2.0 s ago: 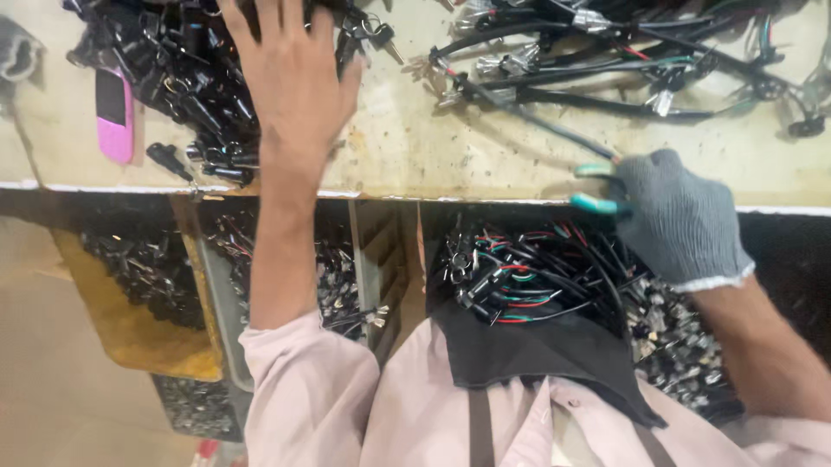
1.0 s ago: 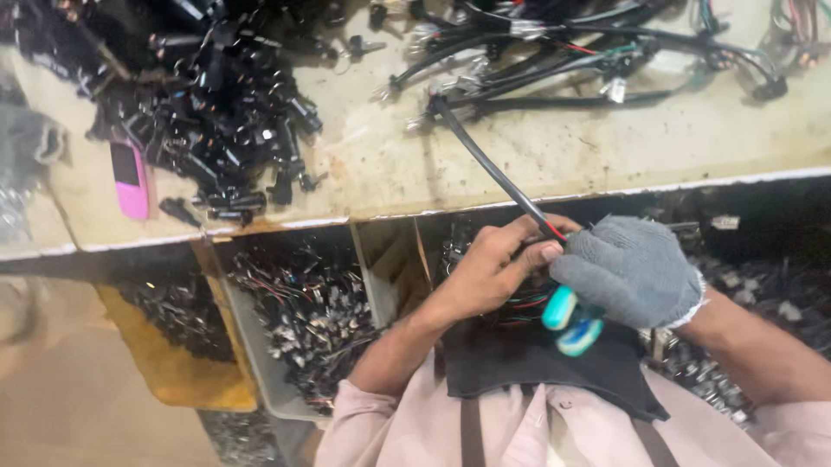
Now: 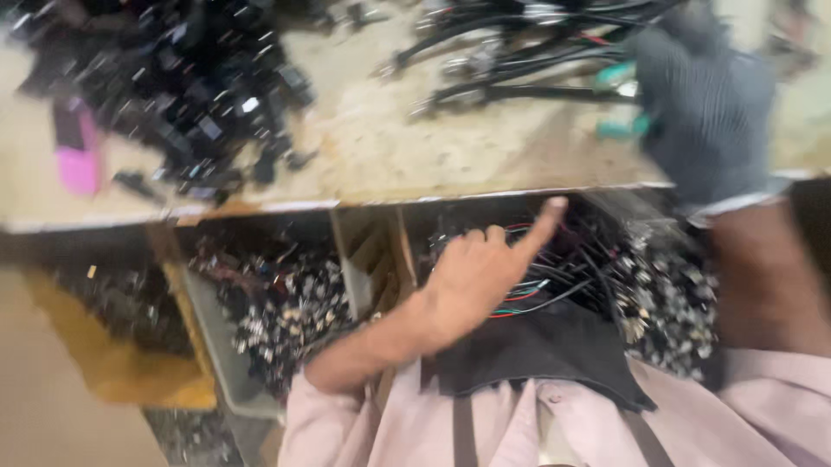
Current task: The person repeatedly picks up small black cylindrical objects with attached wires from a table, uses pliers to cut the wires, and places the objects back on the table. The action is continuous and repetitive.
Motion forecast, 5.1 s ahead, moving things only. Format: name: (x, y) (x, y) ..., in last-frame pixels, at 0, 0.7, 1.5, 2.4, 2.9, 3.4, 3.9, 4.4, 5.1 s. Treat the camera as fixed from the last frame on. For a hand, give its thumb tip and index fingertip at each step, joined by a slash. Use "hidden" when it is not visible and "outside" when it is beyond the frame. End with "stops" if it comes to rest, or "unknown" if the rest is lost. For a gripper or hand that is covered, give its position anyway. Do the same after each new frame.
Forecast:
teal-handled pliers: (630, 101) (592, 163) (770, 238) (606, 94) (474, 124) (636, 176) (542, 209) (584, 204) (616, 146)
black cylindrical key switch: hidden (324, 141) (514, 245) hidden hidden hidden hidden hidden hidden
black cable with colored wires: hidden (525, 115) (461, 155) hidden hidden hidden hidden hidden hidden
black cylindrical key switch: hidden hidden hidden hidden hidden (345, 117) (419, 200) (438, 185) (511, 208)
black cable with colored wires: hidden hidden hidden (534, 75) (540, 89) (483, 152) (483, 169) (503, 151) (507, 102)
left hand: (516, 280)/(539, 220) (345, 155)/(338, 127) (532, 262)/(532, 223) (166, 125)/(99, 112) (279, 88)/(232, 73) (376, 140)/(389, 108) (433, 207)/(401, 170) (430, 151)/(442, 152) (519, 216)/(527, 187)
right hand: (638, 101)/(632, 70) (609, 161)/(615, 137) (573, 235)/(578, 214) (594, 109)/(613, 76) (501, 114)/(488, 78) (605, 177)/(620, 157) (529, 198)/(542, 180) (576, 201)/(589, 182) (595, 156)/(612, 133)

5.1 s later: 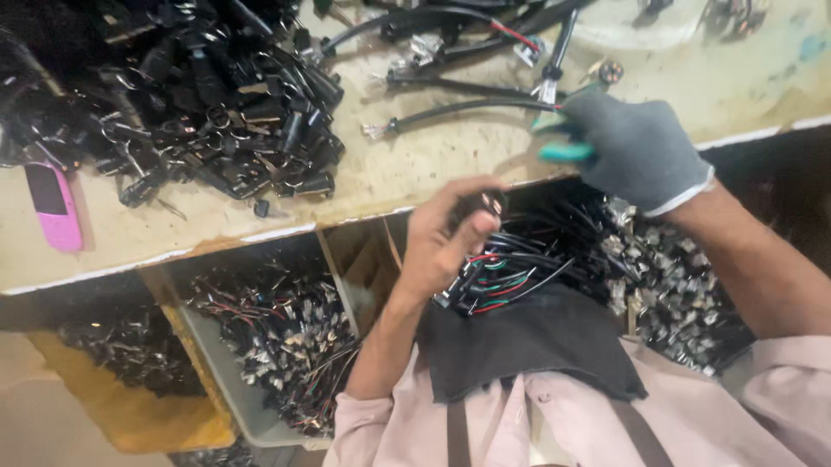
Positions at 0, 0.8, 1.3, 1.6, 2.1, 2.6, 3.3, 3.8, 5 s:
teal-handled pliers: (571, 135) (727, 174) (597, 108) (562, 174) (523, 284) (706, 204) (518, 164) (604, 194) hidden
black cylindrical key switch: (478, 210) (506, 254) hidden hidden hidden hidden hidden hidden hidden
black cable with colored wires: (461, 108) (463, 175) hidden hidden hidden hidden hidden hidden hidden
black cylindrical key switch: hidden hidden hidden (333, 173) (487, 242) (493, 251) hidden hidden hidden
black cable with colored wires: (480, 88) (480, 88) (499, 93) (473, 118) (432, 161) (426, 173) hidden hidden hidden
black cable with colored wires: (428, 13) (428, 13) (428, 13) (428, 13) hidden hidden (430, 121) (480, 117) hidden
left hand: (486, 216)/(491, 187) (535, 268)/(533, 207) (315, 130)/(277, 112) (371, 191)/(317, 160) (506, 249)/(509, 209) (513, 259)/(510, 220) (349, 122)/(319, 109) (490, 240)/(488, 201) (393, 161)/(396, 128)
right hand: (554, 147)/(566, 123) (558, 224)/(557, 208) (601, 130)/(611, 97) (568, 169)/(568, 149) (535, 256)/(526, 242) (550, 210)/(553, 193) (520, 158)/(535, 143) (546, 176)/(544, 175) unknown

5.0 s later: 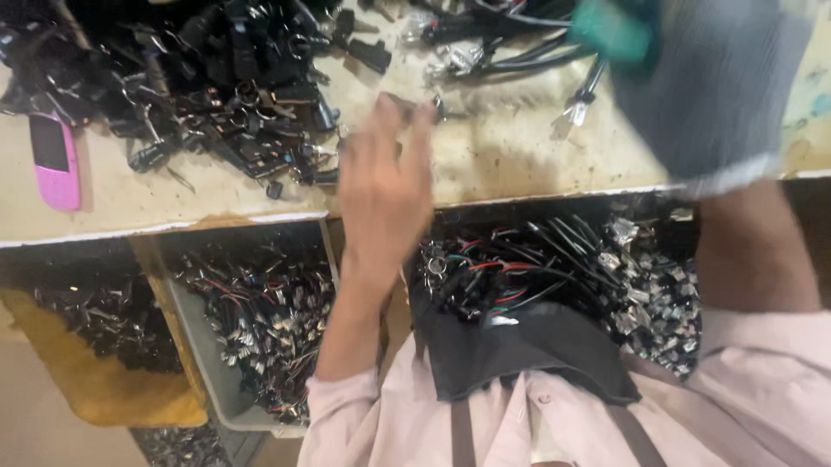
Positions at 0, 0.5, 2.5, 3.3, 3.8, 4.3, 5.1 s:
teal-handled pliers: hidden (575, 171) outside (516, 72) (598, 92) (655, 182) (560, 272)
black cylindrical key switch: (400, 109) (467, 187) hidden hidden hidden hidden hidden
black cable with colored wires: hidden (561, 69) (550, 248) hidden hidden hidden hidden
black cylindrical key switch: hidden hidden (348, 139) (377, 190) (423, 159) (424, 149) (528, 223)
black cable with colored wires: hidden hidden hidden hidden hidden (618, 114) (537, 161)
left hand: (418, 160)/(428, 127) (513, 211)/(476, 160) (374, 143)/(363, 112) (386, 190)/(392, 176) (447, 155)/(421, 122) (447, 146)/(433, 115) (547, 215)/(558, 202)

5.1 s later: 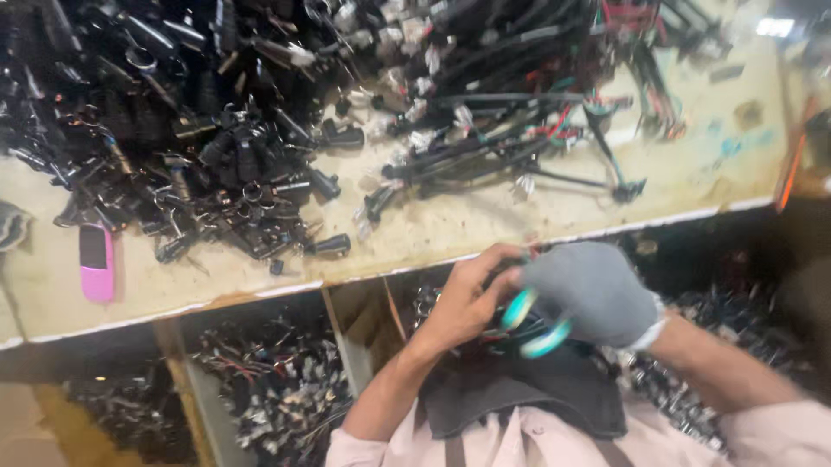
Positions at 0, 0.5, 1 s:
teal-handled pliers: (536, 322) (669, 318) (534, 189)
black cylindrical key switch: (500, 279) (493, 308) hidden
black cable with colored wires: (496, 224) (460, 251) (551, 320)
left hand: (515, 270)/(525, 257) (519, 304)/(523, 279) (454, 324)/(466, 299)
right hand: (545, 283)/(537, 267) (542, 300)/(546, 286) (547, 172)/(547, 163)

